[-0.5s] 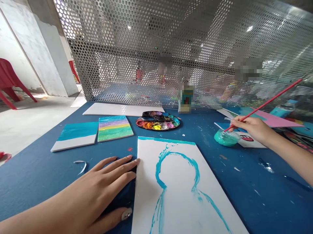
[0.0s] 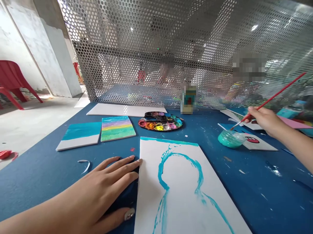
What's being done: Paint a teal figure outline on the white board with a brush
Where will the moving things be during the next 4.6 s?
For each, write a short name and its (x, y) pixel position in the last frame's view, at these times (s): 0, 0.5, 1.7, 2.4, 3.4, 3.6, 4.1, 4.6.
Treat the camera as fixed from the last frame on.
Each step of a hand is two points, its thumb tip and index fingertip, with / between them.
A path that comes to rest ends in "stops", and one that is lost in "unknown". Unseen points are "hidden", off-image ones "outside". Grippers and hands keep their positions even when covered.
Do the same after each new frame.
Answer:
long red-handled paintbrush: (268, 101) (261, 96) (253, 101) (207, 94) (208, 95) (217, 97) (198, 112) (183, 115)
left hand: (131, 207)/(149, 179) (129, 210)/(144, 183) (132, 208)/(146, 180) (131, 209)/(147, 180) (131, 211)/(151, 180) (131, 209)/(148, 181) (132, 210)/(152, 179) (133, 213)/(151, 180)
right hand: (242, 106)/(242, 107) (235, 102)/(235, 102) (229, 98)/(228, 106) (184, 103)/(184, 103) (184, 104)/(184, 104) (190, 101)/(189, 103) (170, 124)/(178, 124) (156, 127)/(164, 128)

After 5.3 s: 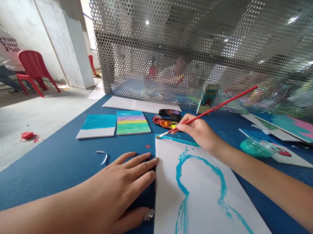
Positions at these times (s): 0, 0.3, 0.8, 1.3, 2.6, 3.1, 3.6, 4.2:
long red-handled paintbrush: (208, 112) (222, 109) (230, 114) (232, 113) (236, 110) (239, 105) (245, 98) (277, 123)
left hand: (149, 207)/(168, 177) (148, 208)/(166, 179) (149, 209)/(167, 179) (149, 207)/(164, 179) (148, 204)/(167, 178) (149, 205)/(165, 178) (146, 205)/(161, 180) (145, 203)/(161, 178)
right hand: (174, 125)/(181, 127) (182, 124)/(190, 126) (187, 127)/(195, 129) (190, 127)/(197, 129) (193, 125)/(202, 128) (195, 126)/(208, 130) (204, 127)/(217, 131) (218, 132)/(227, 137)

